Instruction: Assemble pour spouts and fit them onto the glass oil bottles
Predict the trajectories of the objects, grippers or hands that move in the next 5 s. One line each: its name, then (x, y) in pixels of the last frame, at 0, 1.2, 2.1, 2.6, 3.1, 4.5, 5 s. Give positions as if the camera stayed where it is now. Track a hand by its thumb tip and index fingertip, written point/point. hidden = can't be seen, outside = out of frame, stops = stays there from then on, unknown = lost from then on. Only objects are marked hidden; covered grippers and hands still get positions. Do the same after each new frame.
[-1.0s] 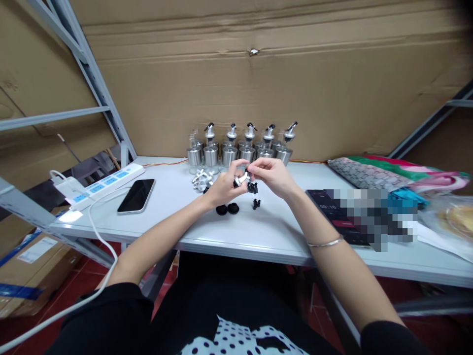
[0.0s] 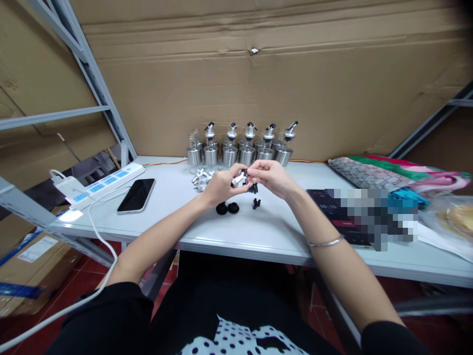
silver pour spout: (238, 180) (237, 183) (237, 182) (238, 174) (243, 166) (276, 155) (259, 152)
glass oil bottle with steel sleeve: (194, 158) (194, 158) (194, 158) (194, 158) (193, 157) (247, 200) (250, 201)
black spout lever cap: (245, 175) (242, 177) (242, 177) (244, 170) (251, 161) hidden (259, 141)
left hand: (250, 184)/(247, 172) (244, 185)/(243, 177) (241, 184)/(243, 175) (229, 163)/(224, 149) (200, 161)/(190, 151) (263, 207)/(253, 188) (265, 209)/(253, 189)
right hand: (246, 172)/(249, 173) (244, 178)/(244, 173) (243, 178)/(242, 173) (246, 169)/(243, 167) (252, 161)/(249, 160) (290, 134)/(283, 151) (270, 126)/(270, 141)

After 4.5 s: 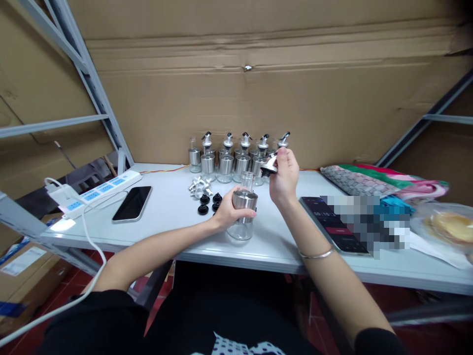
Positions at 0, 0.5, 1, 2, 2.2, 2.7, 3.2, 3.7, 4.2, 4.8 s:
silver pour spout: (271, 165) (257, 160) (256, 164) (255, 171) (255, 171) (256, 169) (203, 154) (174, 145) (186, 141) (186, 141)
glass oil bottle with steel sleeve: (243, 209) (247, 209) (247, 210) (246, 209) (247, 212) (246, 210) (203, 185) (178, 169) (188, 165) (188, 165)
black spout lever cap: hidden (257, 150) (255, 153) (260, 162) (260, 162) (219, 151) (192, 143) (172, 138) (185, 135) (185, 135)
right hand: (282, 146)/(276, 161) (263, 139)/(263, 152) (258, 150)/(267, 151) (245, 184)/(258, 176) (247, 182)/(259, 178) (250, 172)/(259, 163) (264, 156)/(267, 154) (272, 154)/(277, 150) (267, 156)/(271, 151) (263, 159)/(264, 156)

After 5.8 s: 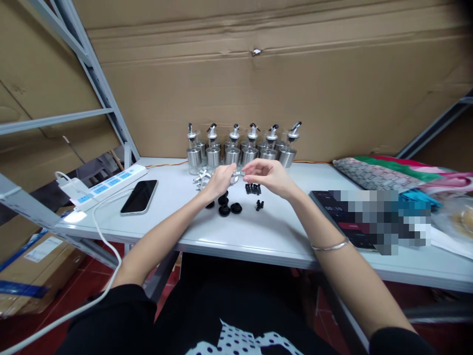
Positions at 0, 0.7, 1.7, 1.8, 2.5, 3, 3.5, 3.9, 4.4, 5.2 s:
silver pour spout: (235, 177) (246, 175) (250, 176) stops
small black nozzle tip: hidden hidden hidden hidden hidden (258, 198) (259, 184) (260, 168) stops
left hand: (236, 162)/(232, 178) (257, 187)/(241, 178) (257, 196)/(240, 185) stops
right hand: (242, 181)/(242, 174) (248, 168)/(249, 168) (251, 170)/(253, 171) (250, 171)/(252, 171) (256, 200)/(257, 200) (252, 198)/(259, 201) (249, 180)/(250, 182) (262, 164)/(258, 168) stops

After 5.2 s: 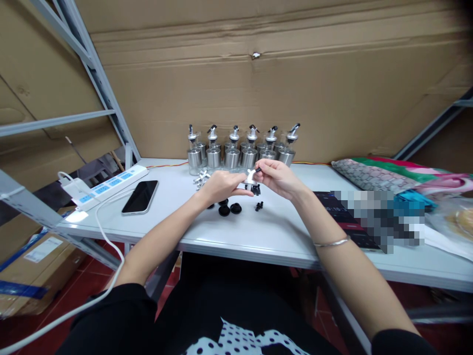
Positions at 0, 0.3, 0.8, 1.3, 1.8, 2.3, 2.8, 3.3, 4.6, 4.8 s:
silver pour spout: (251, 177) (252, 178) (252, 177) (256, 173) (263, 168) (261, 169) (270, 162) (265, 163) (255, 163) (255, 163)
small black nozzle tip: (258, 170) (258, 170) (259, 168) (263, 165) (269, 160) (267, 161) hidden hidden (264, 159) (264, 159)
black round stopper: (236, 208) (236, 208) (236, 208) (236, 208) (241, 198) (243, 180) (251, 175) (256, 178) (249, 171) (249, 171)
left hand: (254, 197)/(237, 186) (255, 198)/(238, 187) (254, 197)/(242, 182) (254, 195)/(244, 184) (245, 193)/(236, 195) (245, 174)/(238, 177) (243, 173)/(246, 174) (246, 179)/(255, 181) (254, 181)/(239, 178) (254, 182)/(239, 177)
right hand: (258, 165)/(257, 170) (257, 164)/(256, 169) (255, 159)/(248, 172) (258, 157)/(253, 169) (265, 150)/(261, 164) (263, 151)/(260, 165) (275, 145)/(266, 159) (272, 147)/(267, 160) (264, 152)/(255, 160) (264, 152)/(254, 160)

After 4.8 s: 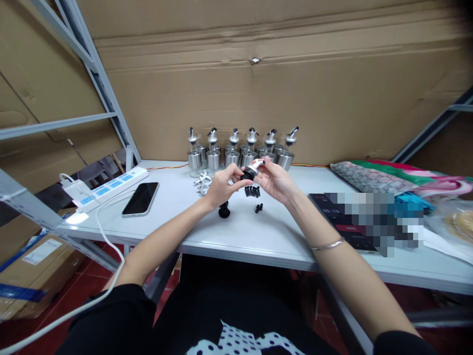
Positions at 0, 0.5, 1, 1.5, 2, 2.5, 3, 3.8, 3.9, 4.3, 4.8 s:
silver pour spout: (255, 166) (253, 171) (252, 173) (251, 174) (243, 175) (243, 172) (243, 168) (244, 179) (243, 179) (244, 173) (240, 169)
black round stopper: (249, 174) (247, 179) (248, 181) (248, 182) (241, 170) (240, 176) (242, 173) (241, 175) (241, 175) (244, 169) (240, 177)
left hand: (254, 184)/(239, 179) (254, 187)/(250, 167) (256, 192)/(249, 174) (257, 190)/(248, 177) (249, 177)/(241, 167) (250, 181)/(243, 172) (241, 179)/(242, 170) (239, 182)/(240, 176) (240, 180)/(240, 175) (241, 172)/(245, 164) (238, 165)/(238, 166)
right hand: (263, 154)/(254, 163) (260, 157)/(253, 165) (254, 160)/(250, 170) (252, 163)/(250, 171) (247, 169)/(244, 167) (243, 178)/(242, 174) (243, 179)/(246, 170) (241, 183)/(245, 174) (241, 182)/(245, 174) (246, 174)/(246, 166) (240, 183)/(246, 173)

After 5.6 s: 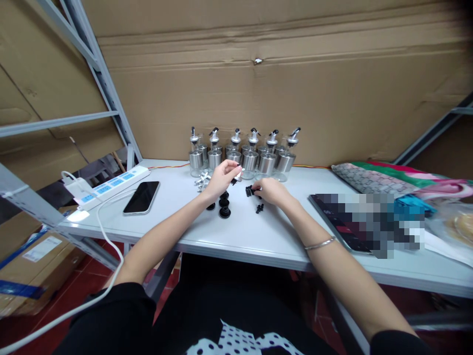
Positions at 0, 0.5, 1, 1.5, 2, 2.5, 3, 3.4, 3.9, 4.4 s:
silver pour spout: (239, 175) (236, 177) (247, 183) (242, 178) (238, 178) stops
black spout lever cap: (256, 189) (258, 181) (252, 174) (246, 174) (250, 168) (245, 172) (246, 174) (246, 173) (246, 174) (247, 177)
left hand: (241, 167)/(238, 167) (242, 172)/(240, 174) (253, 175)/(251, 177) (246, 178)/(247, 178) (246, 176)/(247, 174) (248, 173)/(244, 171) (249, 174)/(243, 171) (248, 173)/(243, 168) (250, 174)/(243, 171) (249, 173)/(248, 169)
right hand: (258, 192)/(251, 191) (258, 176)/(253, 177) (251, 169)/(261, 170) (244, 169)/(249, 172) (253, 164)/(254, 165) (246, 170)/(240, 168) (247, 171)/(239, 169) (247, 170)/(240, 170) (247, 171)/(247, 171) (247, 171)/(248, 172)

